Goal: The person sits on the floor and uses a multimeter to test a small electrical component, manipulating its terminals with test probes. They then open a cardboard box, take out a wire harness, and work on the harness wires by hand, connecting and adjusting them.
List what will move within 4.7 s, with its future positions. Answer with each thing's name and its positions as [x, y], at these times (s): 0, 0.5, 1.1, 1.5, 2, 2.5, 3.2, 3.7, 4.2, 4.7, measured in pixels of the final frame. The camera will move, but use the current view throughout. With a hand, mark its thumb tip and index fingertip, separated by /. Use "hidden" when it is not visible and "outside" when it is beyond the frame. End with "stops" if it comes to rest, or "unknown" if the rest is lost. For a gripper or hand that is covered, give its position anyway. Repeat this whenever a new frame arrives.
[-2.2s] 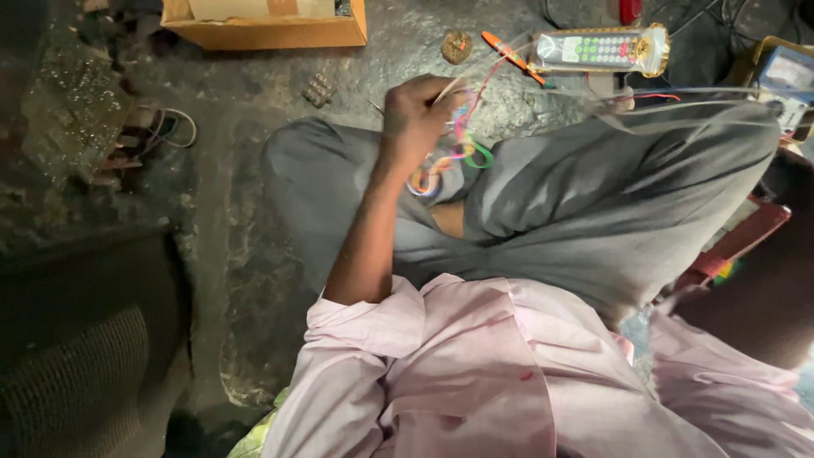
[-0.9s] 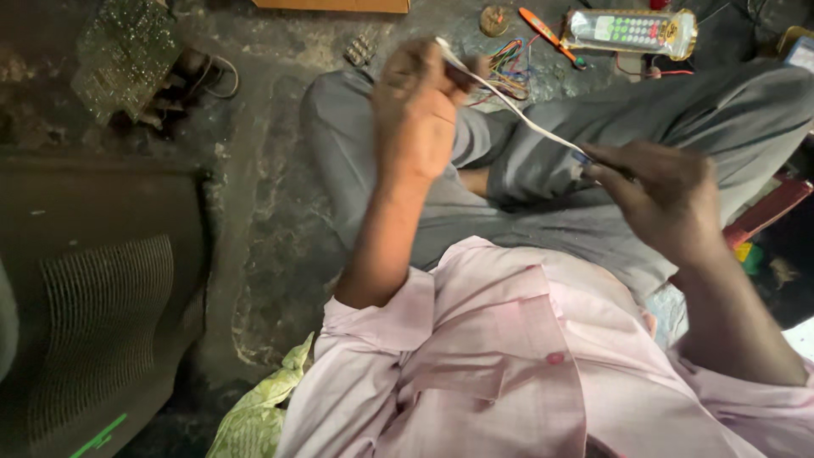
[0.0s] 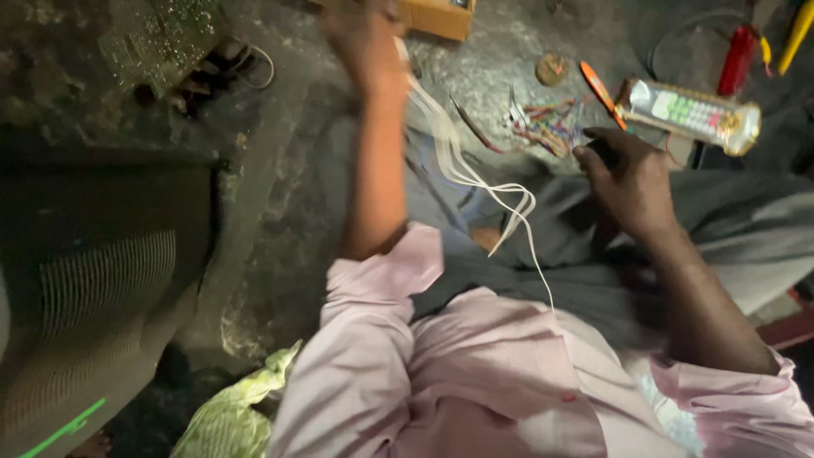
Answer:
white wire harness with connector: [471, 176] [485, 184] [499, 176] [487, 180] [493, 197] [484, 173] [508, 84] [483, 107] [495, 148] [487, 154]
open cardboard box: [426, 15] outside outside hidden hidden hidden hidden outside stops
left hand: outside/[367, 1] [376, 29]/[382, 24] [379, 41]/[379, 38] [383, 35]/[381, 25] [522, 72]/[522, 54] [514, 111]/[518, 97] [482, 36]/[488, 32] [491, 42]/[501, 24] [516, 88]/[519, 72] [510, 77]/[512, 68]
right hand: [579, 152]/[589, 134] outside outside unknown

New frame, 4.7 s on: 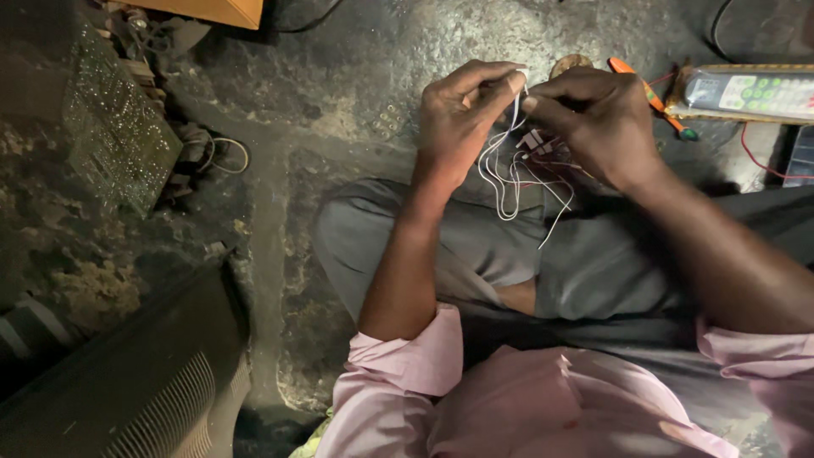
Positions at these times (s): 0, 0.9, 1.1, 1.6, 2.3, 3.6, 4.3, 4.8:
white wire harness with connector: [506, 178] [534, 162] [532, 162] [527, 163] [459, 154] [298, 235] [312, 225] [310, 194]
left hand: [519, 83]/[520, 68] [505, 75]/[501, 58] [513, 77]/[505, 54] [516, 84]/[507, 48] [395, 80]/[392, 76] [472, 131]/[459, 110] [531, 92]/[530, 81] [537, 107]/[541, 99]
right hand: [533, 106]/[534, 102] [528, 115]/[537, 114] [529, 114]/[535, 113] [540, 97]/[546, 111] [565, 126]/[548, 124] [542, 149]/[512, 124] [559, 86]/[570, 57] [554, 92]/[555, 76]

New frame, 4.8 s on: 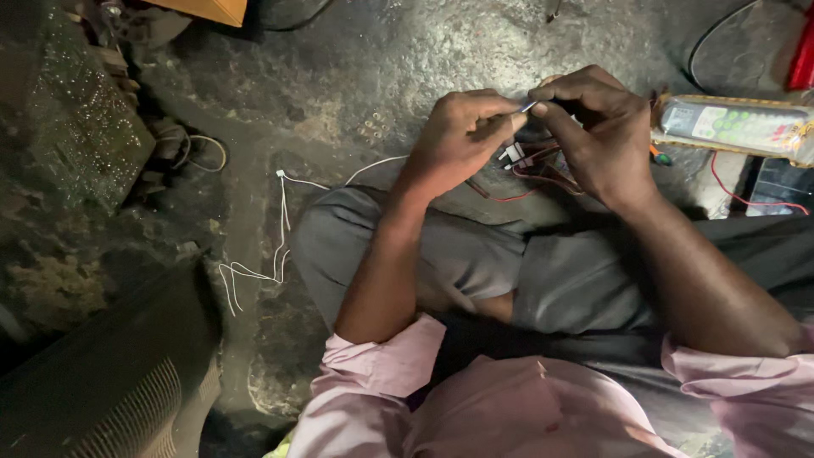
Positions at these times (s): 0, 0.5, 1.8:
left hand: [522, 122]/[526, 114] [519, 118]/[518, 110] [517, 102]/[509, 105]
right hand: [539, 108]/[540, 93] [536, 112]/[543, 101] [541, 114]/[558, 62]

